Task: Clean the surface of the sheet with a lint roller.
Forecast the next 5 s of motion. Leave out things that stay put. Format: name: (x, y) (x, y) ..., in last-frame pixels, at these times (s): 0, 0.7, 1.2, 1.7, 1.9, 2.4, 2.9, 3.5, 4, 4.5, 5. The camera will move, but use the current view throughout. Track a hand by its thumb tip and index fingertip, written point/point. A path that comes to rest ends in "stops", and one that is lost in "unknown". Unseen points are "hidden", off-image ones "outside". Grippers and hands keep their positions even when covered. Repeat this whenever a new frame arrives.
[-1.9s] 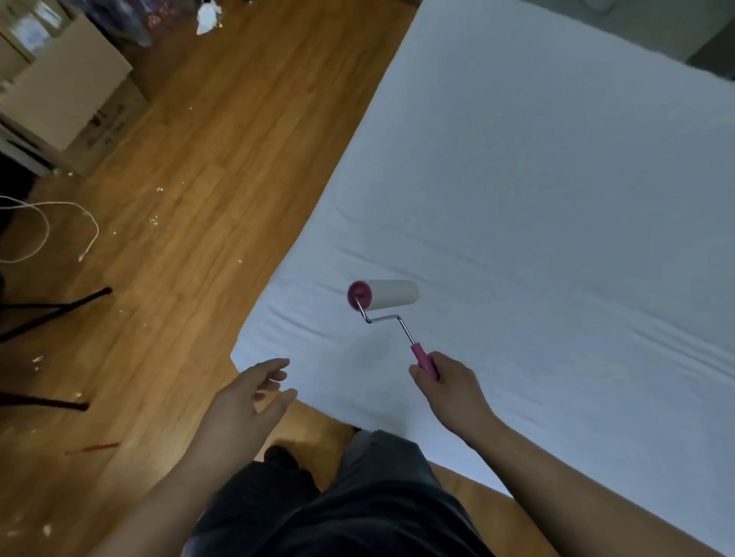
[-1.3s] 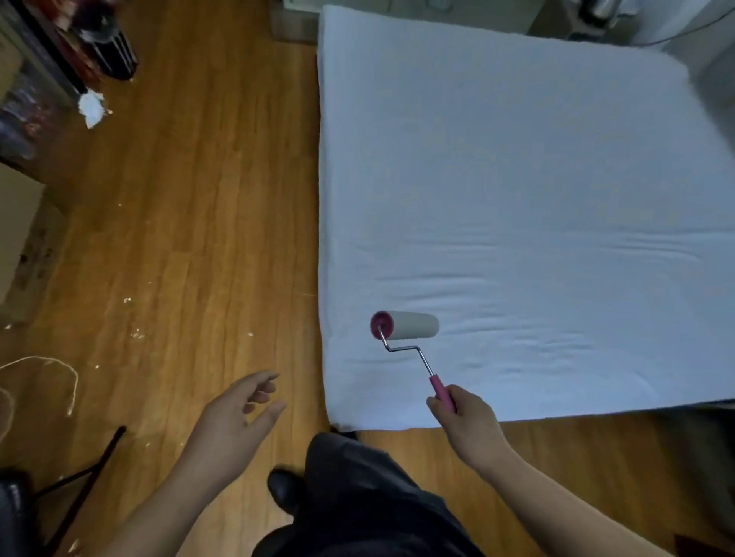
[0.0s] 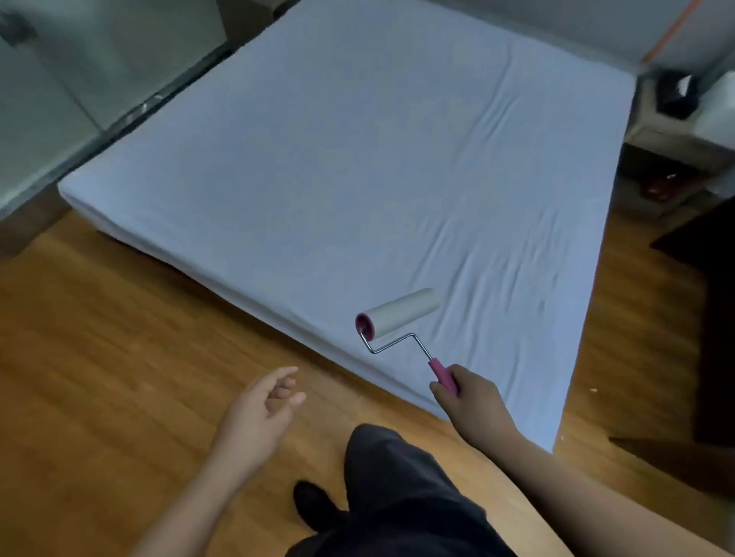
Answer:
lint roller with pink handle: (399, 315) (355, 225) (332, 262) (336, 319) (343, 312) (373, 243) (397, 179) (365, 207) (286, 289) (317, 214) (350, 152)
left hand: (299, 397)/(297, 368) (278, 245)/(283, 230) (277, 237)/(286, 231) (295, 269)/(301, 266) (301, 271)/(306, 267) (319, 255)/(321, 249) (326, 243)/(328, 236) (312, 245)/(317, 237) (264, 241)/(273, 235) (265, 233)/(272, 227) (273, 211)/(278, 205)
right hand: (436, 383)/(449, 399) (361, 274)/(365, 276) (319, 288)/(316, 302) (325, 342)/(316, 350) (329, 335)/(321, 340) (366, 265)/(359, 273) (396, 198)/(392, 201) (358, 233)/(352, 241) (268, 314)/(259, 315) (308, 232)/(295, 242) (349, 166)/(341, 172)

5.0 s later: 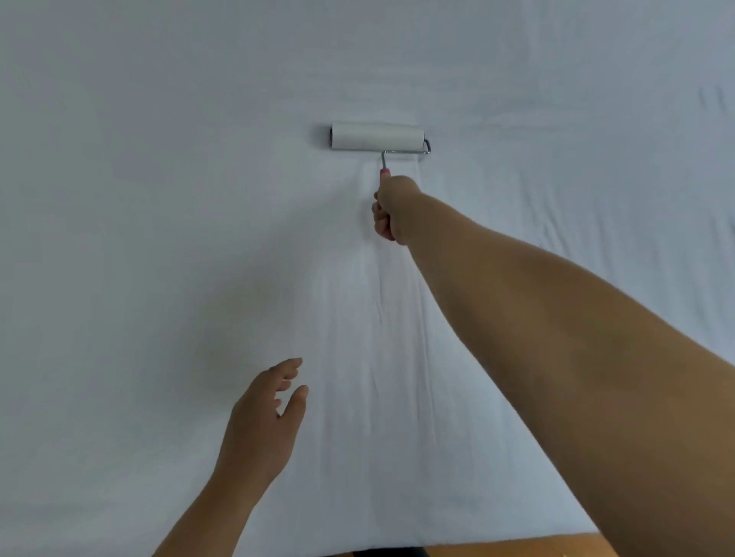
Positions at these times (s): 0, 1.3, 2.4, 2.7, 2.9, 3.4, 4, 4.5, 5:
lint roller with pink handle: (378, 138) (282, 497) (236, 185) (183, 424) outside (112, 474) (93, 185) (59, 248) outside
left hand: (300, 387)/(301, 360) outside/(171, 541) (106, 447)/(115, 413) outside outside outside outside outside outside
right hand: (382, 171)/(381, 199) outside (252, 227)/(249, 263) (183, 508)/(192, 526) outside (117, 555)/outside (124, 217)/(111, 248) (82, 303)/(97, 325) outside

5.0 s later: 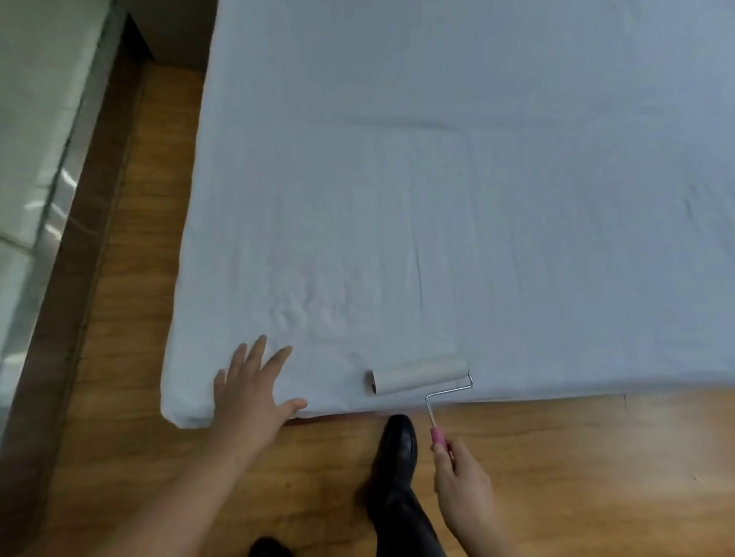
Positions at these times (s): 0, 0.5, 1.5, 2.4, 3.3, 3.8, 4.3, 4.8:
lint roller with pink handle: (420, 374) (390, 232) (361, 182) (311, 222) (317, 181) (328, 260) (285, 304) (268, 172)
left hand: (307, 390)/(285, 340) (323, 337)/(302, 296) (286, 327)/(264, 287) (247, 345)/(228, 304) (258, 311)/(239, 274) (252, 339)/(233, 295) (225, 339)/(210, 298) (208, 327)/(202, 288)
right hand: (435, 443)/(428, 455) (401, 269)/(393, 295) (370, 221)/(363, 252) (317, 260)/(311, 286) (327, 218)/(326, 242) (340, 304)/(328, 328) (288, 370)/(288, 377) (274, 213)/(267, 229)

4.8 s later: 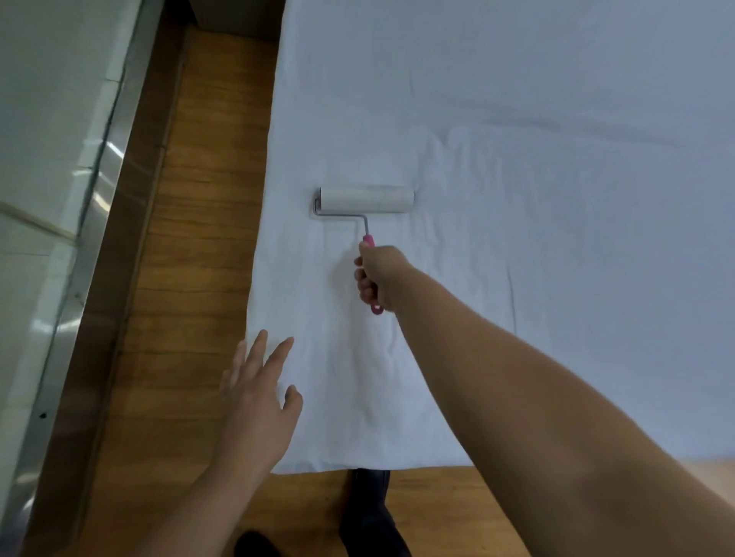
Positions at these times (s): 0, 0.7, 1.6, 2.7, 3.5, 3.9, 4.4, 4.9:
lint roller with pink handle: (366, 200) (372, 418) (394, 227) (318, 226) (305, 421) (441, 412) (442, 246) (441, 135)
left hand: (297, 382)/(290, 335) (280, 412)/(278, 362) (282, 402)/(280, 355) (219, 428)/(213, 375) (231, 449)/(236, 392) (303, 431)/(315, 380) (373, 333)/(367, 296) (358, 308)/(355, 274)
right hand: (366, 246)/(360, 266) (367, 497)/(364, 543) (390, 272)/(384, 301) (316, 275)/(312, 300) (287, 504)/(274, 534) (451, 487)/(432, 535) (441, 292)/(437, 328) (435, 175)/(436, 202)

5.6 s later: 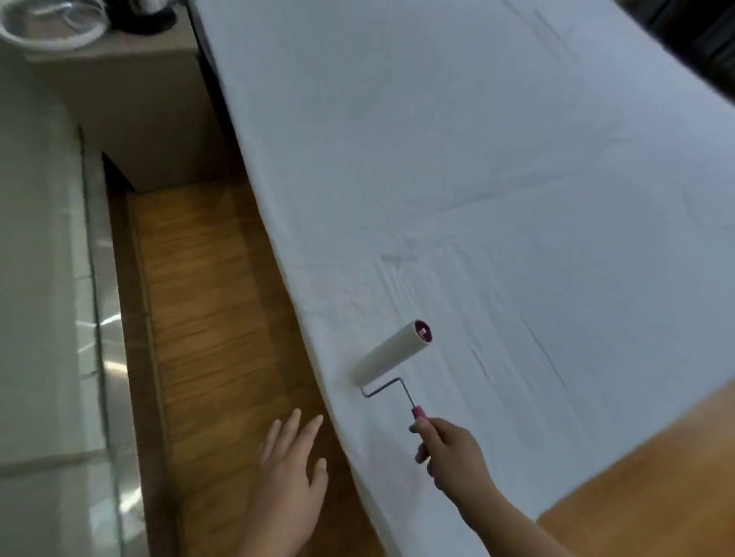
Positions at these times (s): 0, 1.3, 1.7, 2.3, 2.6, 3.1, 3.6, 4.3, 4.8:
lint roller with pink handle: (392, 355) (372, 228) (444, 165) (398, 174) (301, 217) (391, 166) (437, 122) (278, 139) (397, 97)
left hand: (323, 449)/(317, 404) (285, 216)/(303, 208) (322, 170)/(340, 162) (309, 141)/(324, 145) (280, 118)/(297, 122) (291, 143)/(324, 129) (289, 145)/(323, 132) (274, 93)/(303, 89) (282, 92)/(307, 86)
right hand: (420, 415)/(411, 441) (348, 248)/(323, 255) (423, 186)/(405, 190) (377, 187)/(353, 203) (267, 221)/(242, 226) (368, 177)/(349, 189) (423, 138)/(408, 154) (249, 135)/(229, 138) (377, 108)/(363, 120)

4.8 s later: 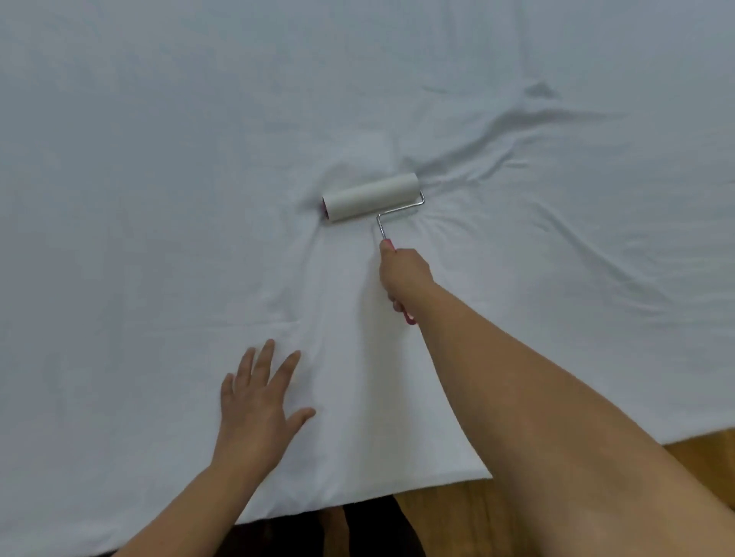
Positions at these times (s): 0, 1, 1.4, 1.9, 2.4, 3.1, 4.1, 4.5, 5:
lint roller with pink handle: (371, 198) (340, 416) (227, 238) (230, 263) (328, 373) (187, 178) outside outside outside
left hand: (312, 406)/(291, 351) (208, 470)/(187, 427) (195, 477)/(166, 432) (180, 495)/(168, 453) (185, 459)/(183, 441) (179, 468)/(144, 433) outside outside (60, 548)/(47, 523)
right hand: (389, 242)/(387, 270) (373, 476)/(374, 507) (257, 281)/(264, 312) (270, 302)/(281, 341) (345, 420)/(363, 462) (236, 211)/(259, 245) (45, 523)/(95, 514) outside outside

